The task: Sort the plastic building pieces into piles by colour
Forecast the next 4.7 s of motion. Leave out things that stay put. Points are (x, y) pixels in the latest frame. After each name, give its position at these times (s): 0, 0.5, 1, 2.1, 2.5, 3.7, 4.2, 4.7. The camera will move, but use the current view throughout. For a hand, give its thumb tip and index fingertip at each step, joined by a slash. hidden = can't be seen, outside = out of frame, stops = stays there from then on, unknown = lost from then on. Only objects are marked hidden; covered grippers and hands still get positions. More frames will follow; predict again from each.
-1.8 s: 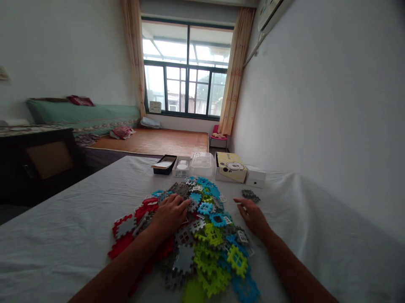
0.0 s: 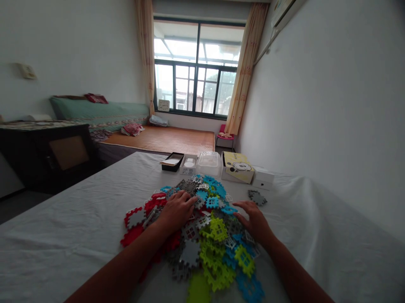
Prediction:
grey open frame piece: hidden hidden hidden (240, 199) (262, 200) (263, 205) stops
right hand: (236, 214)/(232, 206) (228, 222)/(225, 221) (235, 211)/(234, 213) (249, 201)/(247, 198) (270, 200)/(272, 198) (225, 217)/(222, 209) (239, 205)/(237, 201) (246, 207)/(243, 201)

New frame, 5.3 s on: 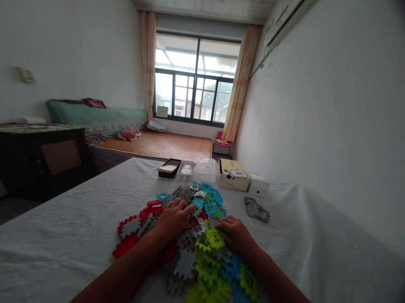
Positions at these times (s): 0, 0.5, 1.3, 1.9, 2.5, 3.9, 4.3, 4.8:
blue lattice piece: (230, 224) (230, 224) hidden hidden hidden (236, 225) (236, 226) (238, 217)
right hand: (219, 232)/(214, 231) (255, 210)/(252, 205) (249, 216)/(247, 208) (234, 223)/(229, 216) (236, 225)/(231, 218) (234, 229)/(235, 223) (235, 235)/(233, 218) (241, 216)/(238, 216)

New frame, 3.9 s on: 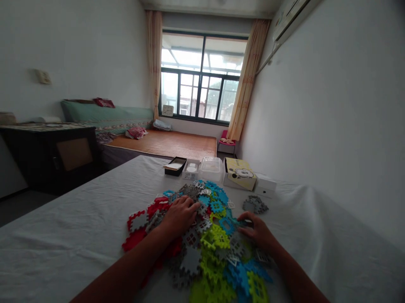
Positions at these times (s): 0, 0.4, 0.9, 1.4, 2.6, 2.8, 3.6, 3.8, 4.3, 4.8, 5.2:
blue lattice piece: (242, 224) (242, 225) (244, 215) (242, 228) stops
grey piece with white window: (262, 256) (262, 256) (262, 256) (261, 254) (287, 219) (289, 216) (282, 217) (273, 208) (259, 202) (247, 198) (247, 198)
right hand: (240, 228)/(241, 221) (241, 233)/(239, 216) (247, 215)/(244, 215) (265, 257)/(259, 240) unknown

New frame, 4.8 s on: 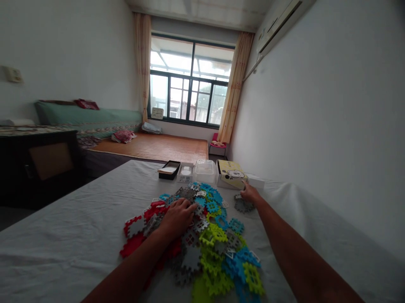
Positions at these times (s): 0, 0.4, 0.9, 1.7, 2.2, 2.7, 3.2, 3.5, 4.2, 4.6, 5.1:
solid grey square piece: hidden hidden hidden (222, 231) (250, 215) (269, 205) hidden hidden hidden hidden hidden
left hand: (192, 214)/(198, 208) (193, 214)/(197, 208) (193, 214)/(198, 208) (194, 214)/(199, 208) (193, 213)/(199, 208) (193, 213)/(198, 208) (193, 213)/(199, 208) (191, 211)/(196, 207) (158, 203)/(149, 211) (166, 197)/(167, 193) (156, 201)/(157, 199)
right hand: (240, 192)/(240, 182) (230, 207)/(227, 203) (234, 214)/(231, 214) (224, 222)/(218, 219) (235, 213)/(231, 209) (272, 204)/(274, 201) (242, 209)/(239, 206) (237, 230)/(233, 217) (237, 222)/(236, 220) (239, 219)/(235, 213) unknown

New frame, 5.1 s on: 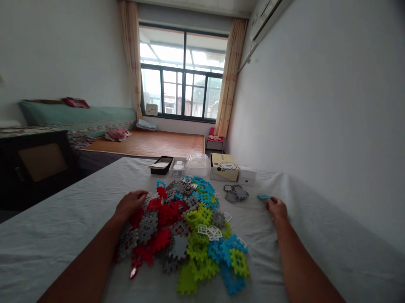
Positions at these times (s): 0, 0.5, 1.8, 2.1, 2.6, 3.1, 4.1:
small grey square piece: hidden hidden hidden hidden (240, 194) (272, 191) hidden
left hand: (146, 196)/(148, 195) (149, 201)/(148, 198) (153, 189)/(156, 191) (154, 190)/(156, 191) (156, 193)/(158, 193) stops

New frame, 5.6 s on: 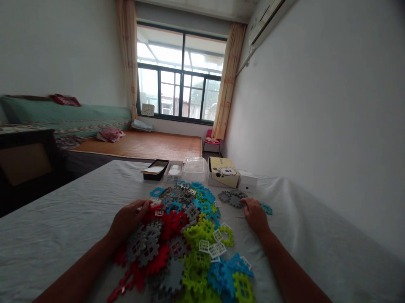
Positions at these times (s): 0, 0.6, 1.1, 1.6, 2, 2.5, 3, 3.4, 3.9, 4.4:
blue open frame piece: hidden hidden hidden hidden hidden hidden (232, 211) (264, 213) (271, 216) (279, 219)

